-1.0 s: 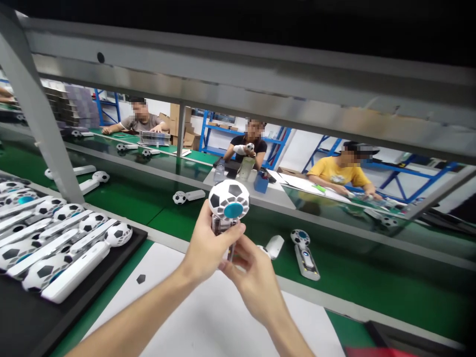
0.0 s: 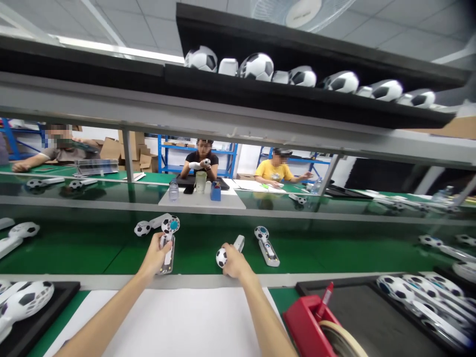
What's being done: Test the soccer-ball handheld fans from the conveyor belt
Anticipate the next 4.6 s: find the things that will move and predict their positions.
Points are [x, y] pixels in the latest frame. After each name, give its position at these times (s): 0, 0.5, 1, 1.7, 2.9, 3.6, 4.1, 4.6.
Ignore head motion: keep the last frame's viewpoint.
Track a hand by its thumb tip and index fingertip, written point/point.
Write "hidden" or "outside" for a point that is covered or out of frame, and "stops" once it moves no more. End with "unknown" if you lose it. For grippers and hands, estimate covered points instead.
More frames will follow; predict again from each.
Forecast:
soccer-ball handheld fan: [168, 244] [190, 243] [199, 240] stops
soccer-ball handheld fan: [231, 252] [243, 239] [253, 231] [258, 229] hidden hidden hidden [97, 230]
soccer-ball handheld fan: [151, 225] [151, 225] [165, 223] [155, 246] [175, 235] [177, 245] [185, 252] [189, 252]
left hand: [173, 238]/[168, 234] [181, 238]/[178, 235] [167, 225]/[163, 222] [162, 244]/[159, 240] [134, 255]/[149, 219] [134, 276]/[151, 240] [142, 303]/[163, 245] [154, 279]/[168, 245]
right hand: [218, 257]/[220, 251] [232, 230]/[234, 232] [239, 235]/[244, 232] [243, 219]/[249, 218] [221, 233]/[200, 208] [191, 252]/[220, 207] [184, 272]/[211, 207] [193, 260]/[215, 207]

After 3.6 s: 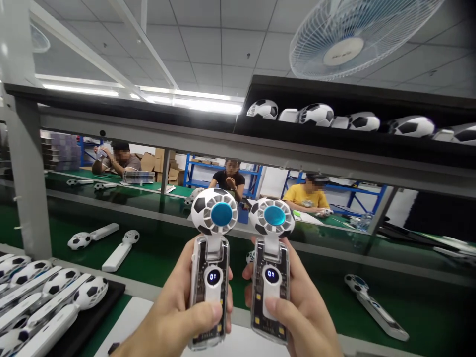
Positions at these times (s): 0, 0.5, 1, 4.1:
soccer-ball handheld fan: [211, 268] [221, 269] [222, 267] hidden
left hand: [222, 300]/[222, 265] [233, 330]/[232, 272] [237, 307]/[233, 272] unknown
right hand: [261, 286]/[272, 239] [258, 306]/[264, 238] [262, 294]/[266, 238] [315, 39]/[321, 50]

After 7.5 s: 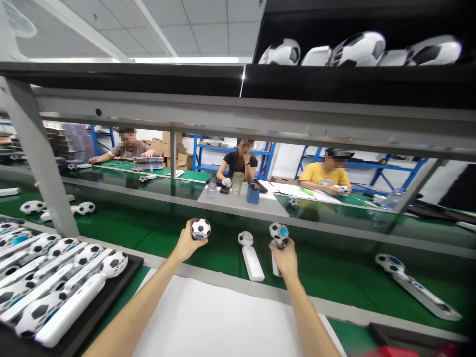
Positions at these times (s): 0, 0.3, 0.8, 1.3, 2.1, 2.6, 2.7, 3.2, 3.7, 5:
soccer-ball handheld fan: [278, 246] [330, 267] stops
soccer-ball handheld fan: [199, 231] [195, 235] [212, 233] [218, 228] [219, 226] [215, 229] [217, 232] [217, 235] [216, 237] [203, 231]
soccer-ball handheld fan: [251, 257] [254, 259] [262, 244] [269, 222] [263, 223] [261, 231] [260, 234] [260, 236] [262, 233] hidden
left hand: [208, 240]/[202, 225] [204, 230]/[204, 232] [216, 234]/[219, 228] [215, 236]/[234, 217] [231, 248]/[231, 221] [230, 261]/[231, 220] [233, 261]/[234, 224] [230, 263]/[233, 222] [231, 261]/[235, 225] [219, 219]/[215, 221]
right hand: [273, 241]/[278, 238] [254, 247]/[258, 242] [261, 235]/[258, 241] [278, 230]/[265, 214] [256, 243]/[254, 210] [252, 258]/[250, 211] stops

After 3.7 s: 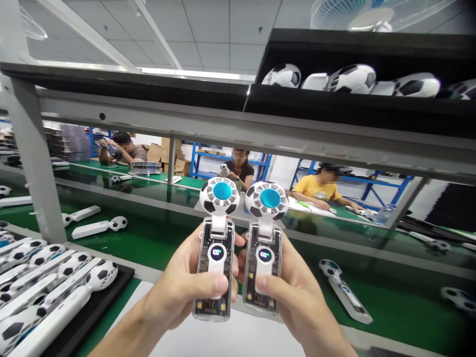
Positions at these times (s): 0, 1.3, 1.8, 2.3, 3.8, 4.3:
soccer-ball handheld fan: [216, 250] [201, 242] [163, 234] [175, 231] [207, 256] [207, 256]
soccer-ball handheld fan: [264, 248] hidden hidden [262, 260] [280, 273] [280, 273]
soccer-ball handheld fan: [100, 227] [100, 227] [100, 227] [100, 227] [152, 240] [188, 221]
left hand: [234, 277]/[236, 237] [220, 230]/[215, 232] [192, 228]/[186, 231] [199, 222]/[188, 227] [156, 244]/[152, 235] [191, 216]/[194, 224]

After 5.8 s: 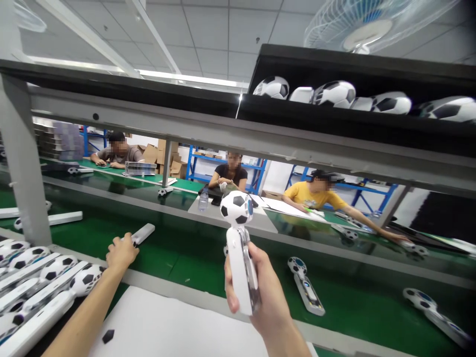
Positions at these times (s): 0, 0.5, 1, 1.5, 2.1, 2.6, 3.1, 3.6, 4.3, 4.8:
soccer-ball handheld fan: [240, 252] [242, 250] [254, 245] [266, 241] [277, 244] [262, 245] [272, 253] [263, 252] hidden [273, 258]
soccer-ball handheld fan: [136, 239] [151, 238] [164, 247] [180, 228] [213, 242] [222, 243] hidden hidden [199, 243] [189, 237]
left hand: [136, 246]/[130, 236] [159, 228]/[152, 219] [177, 240]/[171, 242] [186, 229]/[186, 227] [201, 251]/[219, 235] [226, 264]/[217, 225] [225, 291]/[221, 232] [221, 273]/[221, 230] [216, 249]/[203, 241] unknown
right hand: [246, 240]/[234, 263] [241, 265]/[227, 247] [247, 273]/[236, 232] [261, 247]/[239, 234] [267, 257]/[250, 231] [246, 254]/[260, 222] [254, 273]/[261, 226] [251, 268]/[258, 225] [265, 262]/[259, 242] unknown

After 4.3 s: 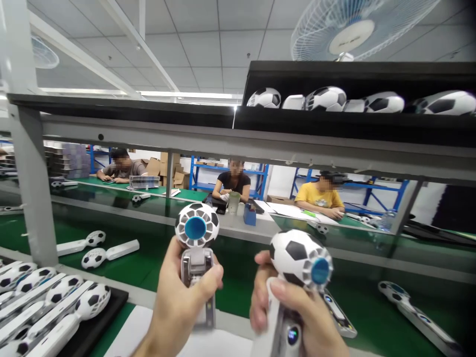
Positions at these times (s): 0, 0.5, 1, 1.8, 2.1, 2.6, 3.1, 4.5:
soccer-ball handheld fan: hidden [274, 269] [269, 264] [241, 273] [244, 274] [261, 280] stops
soccer-ball handheld fan: hidden [191, 252] [189, 250] [198, 263] [199, 267] [199, 267] [199, 267] hidden
soccer-ball handheld fan: [110, 254] [110, 254] [110, 254] [110, 254] [110, 254] [148, 262] [192, 272] [241, 266]

